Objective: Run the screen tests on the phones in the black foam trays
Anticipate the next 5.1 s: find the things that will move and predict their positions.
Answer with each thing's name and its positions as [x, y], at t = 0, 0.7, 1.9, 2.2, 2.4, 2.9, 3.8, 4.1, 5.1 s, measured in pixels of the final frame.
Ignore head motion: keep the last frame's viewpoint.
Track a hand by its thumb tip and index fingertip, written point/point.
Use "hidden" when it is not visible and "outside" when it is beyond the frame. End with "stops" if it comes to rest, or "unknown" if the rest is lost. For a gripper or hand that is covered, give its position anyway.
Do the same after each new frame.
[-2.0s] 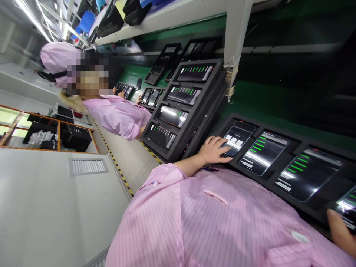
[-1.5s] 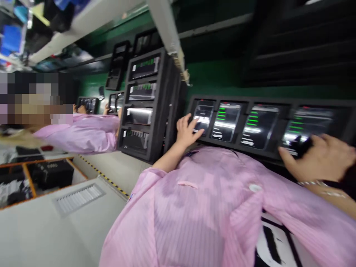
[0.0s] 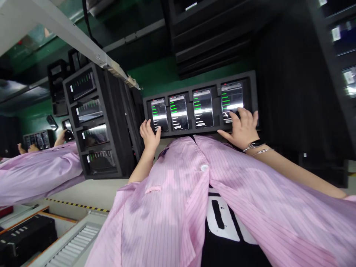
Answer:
left hand: [160, 126]/[150, 119] [184, 118]/[178, 106] [162, 121]/[159, 114] [169, 124]/[167, 117] [171, 130]/[169, 122] [177, 132]/[174, 122] [161, 134]/[154, 126] [162, 134]/[157, 128] [179, 117]/[175, 108]
right hand: [218, 130]/[227, 112] [196, 118]/[200, 103] [227, 109]/[227, 110] [226, 112]/[225, 113] [215, 123]/[213, 122] [198, 131]/[197, 118] [215, 132]/[220, 114] [223, 132]/[227, 118] [205, 112]/[210, 104]

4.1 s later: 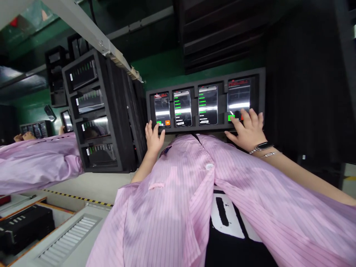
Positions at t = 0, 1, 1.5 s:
left hand: [163, 130]/[158, 123] [182, 113]/[177, 104] [180, 117]/[175, 106]
right hand: [225, 131]/[231, 116] [208, 110]/[214, 101] [197, 123]/[199, 109]

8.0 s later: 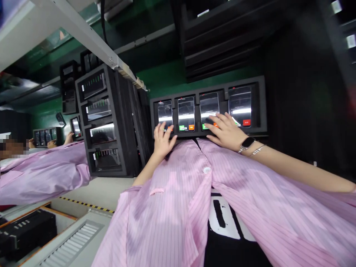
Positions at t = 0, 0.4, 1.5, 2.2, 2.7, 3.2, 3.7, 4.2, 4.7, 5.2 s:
left hand: [176, 136]/[172, 126] [167, 137]/[160, 128] [186, 126]/[181, 114] [164, 128]/[159, 122] [170, 89]/[167, 90] [182, 85]/[181, 79] [165, 101]/[163, 90] [196, 84]/[195, 82] [178, 116]/[176, 106] [184, 129]/[179, 119]
right hand: [207, 134]/[203, 124] [226, 135]/[231, 119] [202, 133]/[204, 118] [229, 126]/[237, 110] [226, 79]/[231, 79] [207, 80]/[201, 76] [244, 109]/[241, 103] [224, 123]/[220, 117] [213, 134]/[211, 125] [205, 136]/[205, 123]

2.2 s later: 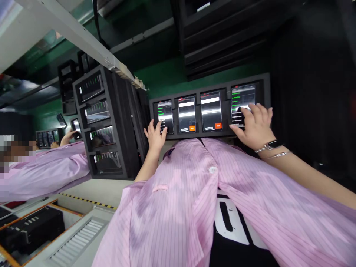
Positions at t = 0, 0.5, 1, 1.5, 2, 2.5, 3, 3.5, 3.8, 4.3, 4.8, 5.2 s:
left hand: [165, 128]/[160, 121] [170, 88]/[168, 89] [183, 84]/[181, 78] [166, 102]/[163, 90] [197, 83]/[196, 80] [179, 116]/[176, 105] [185, 128]/[180, 119] [174, 126]/[163, 116] [165, 128]/[156, 121] [158, 125]/[148, 121] [166, 133]/[155, 120] [173, 138]/[166, 126]
right hand: [231, 125]/[240, 109] [228, 76]/[233, 76] [209, 78]/[202, 74] [247, 109]/[244, 102] [226, 122]/[222, 116] [215, 134]/[213, 124] [206, 135]/[207, 122] [218, 132]/[225, 115] [226, 134]/[238, 115] [259, 112]/[269, 108] unknown

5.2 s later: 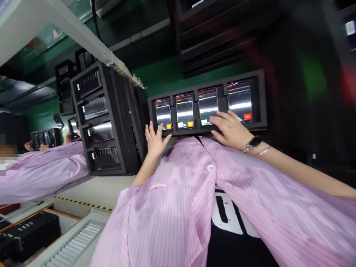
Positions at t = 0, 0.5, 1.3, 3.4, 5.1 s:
black foam tray: [196, 108] [196, 108] [196, 108] [200, 96] outside
black smartphone: [163, 113] [163, 113] [163, 113] [154, 109] [277, 11]
black smartphone: [185, 110] [185, 110] [185, 110] [183, 102] outside
black smartphone: [209, 107] [209, 107] [209, 107] [217, 93] outside
black smartphone: [240, 101] [240, 101] [240, 101] [266, 80] outside
left hand: [171, 136]/[164, 124] [182, 136]/[178, 123] [185, 131]/[180, 118] [147, 134]/[140, 118] [198, 61]/[181, 28]
right hand: [213, 130]/[209, 121] [226, 132]/[229, 118] [207, 133]/[205, 123] [287, 111]/[298, 96] outside

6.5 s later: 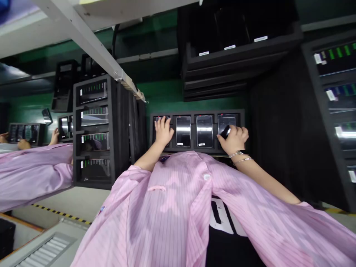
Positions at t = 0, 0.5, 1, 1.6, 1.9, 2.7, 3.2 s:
left hand: [174, 129]/[172, 119] [192, 129]/[197, 120] [178, 143]/[175, 134] [178, 149]/[177, 141] [182, 142]/[180, 135] [177, 143]/[174, 133] [180, 147]/[179, 137]
right hand: [219, 136]/[231, 126] [199, 140]/[210, 127] [199, 140]/[206, 129] [206, 149]/[209, 141] [205, 139]/[208, 133] [202, 146]/[204, 135] [205, 148]/[208, 138]

